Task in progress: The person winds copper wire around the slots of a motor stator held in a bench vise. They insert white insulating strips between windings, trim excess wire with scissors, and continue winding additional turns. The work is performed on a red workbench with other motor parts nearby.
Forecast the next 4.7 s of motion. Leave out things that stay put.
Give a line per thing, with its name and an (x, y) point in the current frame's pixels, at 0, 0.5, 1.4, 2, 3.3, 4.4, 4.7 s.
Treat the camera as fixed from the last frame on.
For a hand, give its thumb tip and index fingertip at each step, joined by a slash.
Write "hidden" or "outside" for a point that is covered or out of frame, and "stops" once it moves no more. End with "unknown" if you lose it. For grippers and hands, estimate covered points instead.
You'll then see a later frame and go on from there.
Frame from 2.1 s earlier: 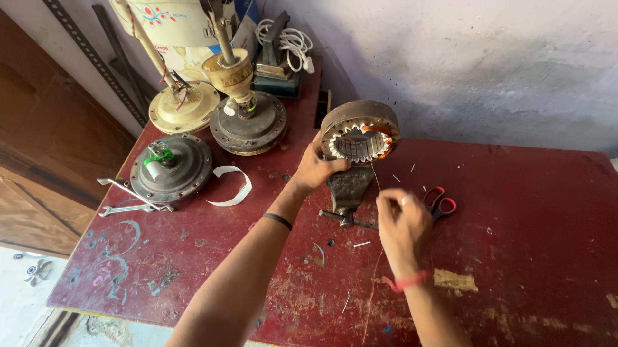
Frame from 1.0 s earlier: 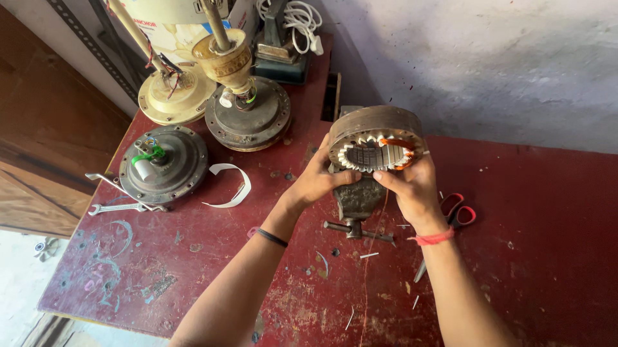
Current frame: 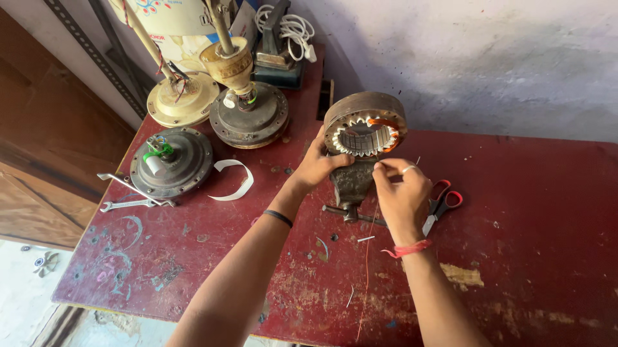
thin copper wire: (372, 224) (377, 220) (362, 253) (354, 266) (382, 207) (365, 225) (369, 225)
left hand: (352, 160)/(348, 126) (349, 158)/(351, 135) (344, 185)/(346, 169) (369, 195)/(375, 176) (358, 163)/(349, 127) (355, 166)/(347, 130) (354, 165)/(347, 134)
right hand: (379, 166)/(383, 162) (381, 272)/(381, 280) (360, 228)/(372, 211) (345, 296)/(352, 276) (376, 160)/(389, 124) (370, 162)/(382, 122) (372, 165)/(395, 140)

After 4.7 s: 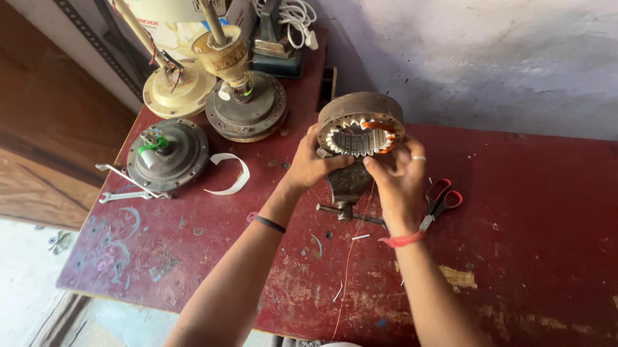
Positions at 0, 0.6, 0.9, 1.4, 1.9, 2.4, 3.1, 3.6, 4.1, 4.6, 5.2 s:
thin copper wire: (362, 224) (371, 234) (377, 233) (369, 232) (375, 209) (364, 235) (362, 242) (368, 226) (348, 251) (384, 155) (375, 145)
left hand: (350, 162)/(344, 130) (351, 160)/(344, 130) (353, 161)/(344, 130) (350, 160)/(341, 129) (351, 159)/(342, 127) (346, 163)/(333, 118) (363, 195)/(371, 176) (363, 191)/(365, 178) (358, 189)/(361, 178) (353, 179)/(349, 171) (323, 156)/(313, 147)
right hand: (367, 163)/(391, 137) (377, 180)/(379, 180) (378, 282)/(378, 283) (380, 194)/(389, 184) (376, 221)/(376, 226) (355, 276)/(373, 259) (344, 277)/(359, 255) (365, 250)/(359, 249) (353, 252)/(342, 250) (382, 156)/(387, 148) (372, 152)/(377, 152)

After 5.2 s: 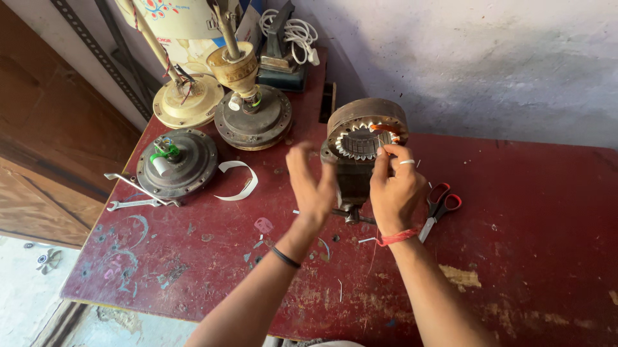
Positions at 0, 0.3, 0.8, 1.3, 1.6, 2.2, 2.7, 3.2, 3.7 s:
thin copper wire: (380, 147) (373, 144) (370, 161) (363, 164) (365, 179) (380, 160) (385, 172) (383, 188) (384, 193)
left hand: (333, 156)/(323, 148) (323, 101)/(351, 124) (323, 121)/(343, 132) (355, 167)/(357, 138) (355, 165)/(357, 136) (357, 166)/(356, 128) (360, 174)/(357, 124) (362, 168)/(362, 126) (359, 169)/(360, 142)
right hand: (380, 151)/(385, 151) (373, 146)/(377, 146) (368, 163)/(374, 160) (363, 168)/(369, 166) (362, 184)/(362, 182) (376, 161)/(377, 169) (381, 169)/(381, 181) (377, 188)/(377, 200) (379, 196)/(380, 207)

